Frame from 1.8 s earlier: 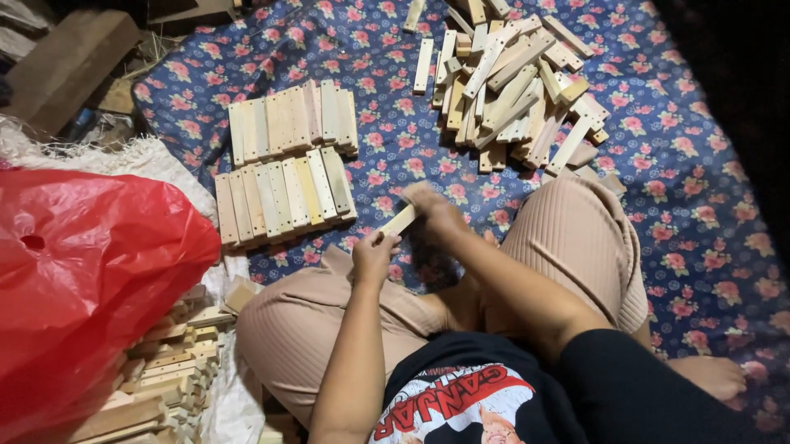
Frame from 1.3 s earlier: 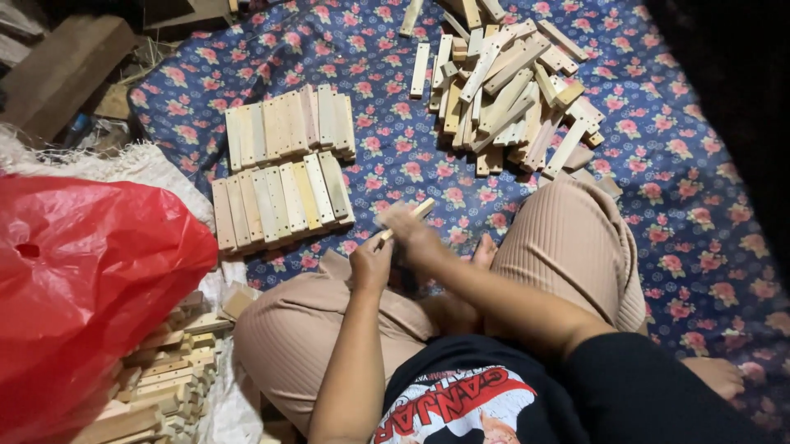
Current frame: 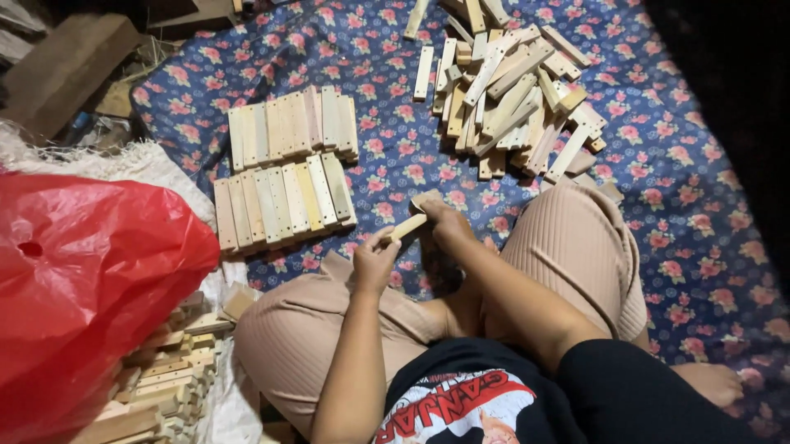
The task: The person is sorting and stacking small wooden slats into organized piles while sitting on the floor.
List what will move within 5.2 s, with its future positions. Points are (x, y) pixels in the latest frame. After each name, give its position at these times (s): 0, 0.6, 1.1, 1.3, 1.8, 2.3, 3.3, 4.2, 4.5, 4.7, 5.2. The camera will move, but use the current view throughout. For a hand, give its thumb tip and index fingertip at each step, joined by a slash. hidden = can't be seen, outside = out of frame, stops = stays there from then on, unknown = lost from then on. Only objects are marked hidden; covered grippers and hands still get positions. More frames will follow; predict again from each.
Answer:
small piece of sandpaper: (426, 201) (390, 230) (393, 227) (426, 206) (414, 210) (387, 230) (406, 214) (418, 211) (424, 204) (390, 226) (379, 237)
left hand: (399, 245)/(392, 229) (379, 244)/(380, 232) (379, 239)/(382, 228) (380, 237)/(383, 225) (377, 239)/(381, 227) (375, 234)/(372, 228) (372, 241)/(376, 231) (373, 243)/(375, 234) (389, 237)/(385, 235) (393, 244)/(391, 246) (383, 262)/(385, 259)
right hand: (442, 227)/(421, 207) (396, 261)/(388, 239) (396, 237)/(388, 231) (429, 241)/(417, 215) (414, 217)/(411, 210) (397, 260)/(386, 237) (412, 246)/(405, 224) (421, 212)/(410, 219) (434, 225)/(424, 201) (395, 226)/(387, 239) (392, 259)/(378, 242)

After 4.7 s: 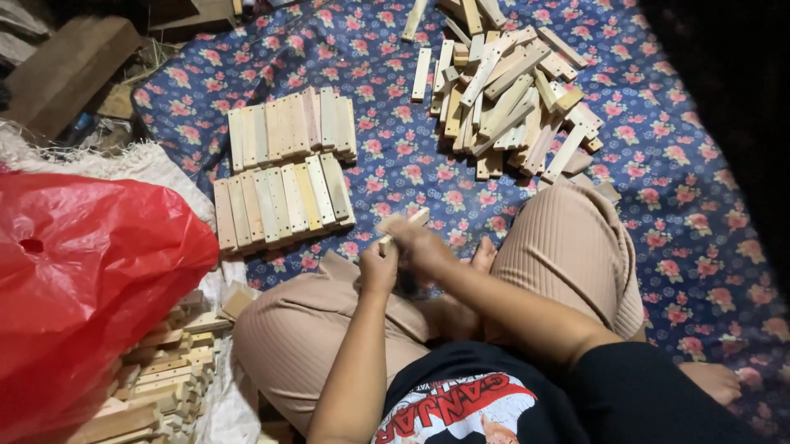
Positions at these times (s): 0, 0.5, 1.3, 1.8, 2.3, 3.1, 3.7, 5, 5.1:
pale wooden slat with holes: (405, 228) (406, 226) (400, 225) (400, 229) (327, 219) (290, 203) hidden hidden hidden
small piece of sandpaper: (391, 226) (380, 236) (398, 211) (414, 191) (346, 232) (334, 227) (496, 198) (445, 221) (432, 223)
tan wooden slat with holes: (483, 163) (483, 163) (483, 163) (483, 163) (483, 163) (483, 163) (483, 163) (423, 244) (413, 242)
left hand: (395, 244)/(393, 246) (384, 262)/(386, 259) (398, 245)/(395, 238) (398, 245)/(391, 245) (327, 227)/(328, 235) (281, 240)/(275, 260) (382, 213)/(333, 207) (419, 260)/(401, 246) (414, 256)/(395, 243)
right hand: (396, 225)/(388, 239) (393, 259)/(380, 241) (404, 214)/(393, 228) (413, 203)/(403, 190) (328, 222)/(337, 212) (323, 215)/(328, 192) (503, 199)/(507, 190) (457, 221)/(444, 211) (432, 253)/(426, 225)

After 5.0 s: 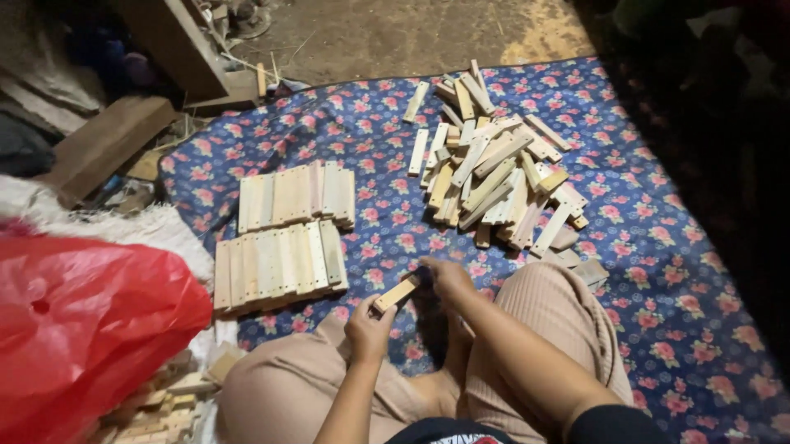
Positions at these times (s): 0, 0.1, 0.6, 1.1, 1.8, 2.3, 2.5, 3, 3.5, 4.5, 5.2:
small piece of sandpaper: (422, 274) (410, 276) (389, 279) (364, 289) (395, 264) (396, 267) (363, 291) (379, 280) (392, 267) (392, 267) (398, 262)
tan wooden slat with holes: (396, 294) (388, 291) (371, 294) (379, 284) stops
left hand: (395, 311)/(379, 296) (391, 307)/(372, 293) (372, 309)/(357, 293) (363, 307)/(362, 296) (374, 305)/(364, 292) (372, 306)/(363, 294) (365, 303)/(363, 298) (373, 305)/(363, 292) stops
right hand: (433, 274)/(421, 264) (410, 305)/(405, 278) (376, 276)/(383, 283) (372, 309)/(358, 288) (397, 278)/(389, 260) (394, 287)/(390, 266) (374, 316)/(361, 294) (387, 299)/(378, 283) (394, 289)/(388, 267) (391, 267)/(384, 276) (388, 288)/(389, 266)

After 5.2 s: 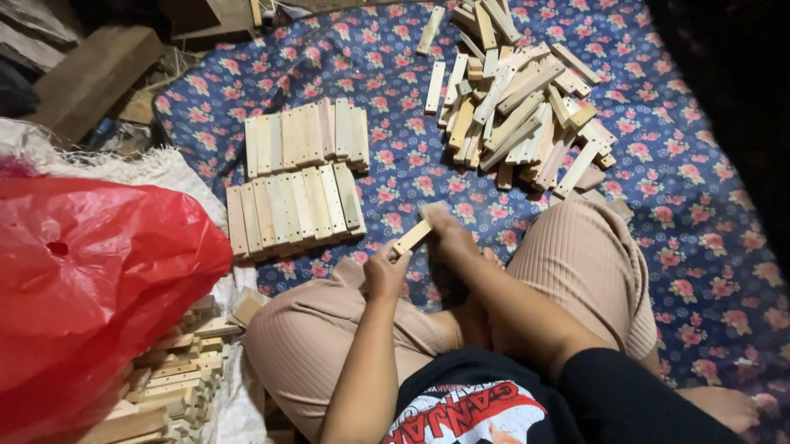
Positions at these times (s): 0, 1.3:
right hand: (424, 240)/(424, 217) (441, 238)/(430, 206)

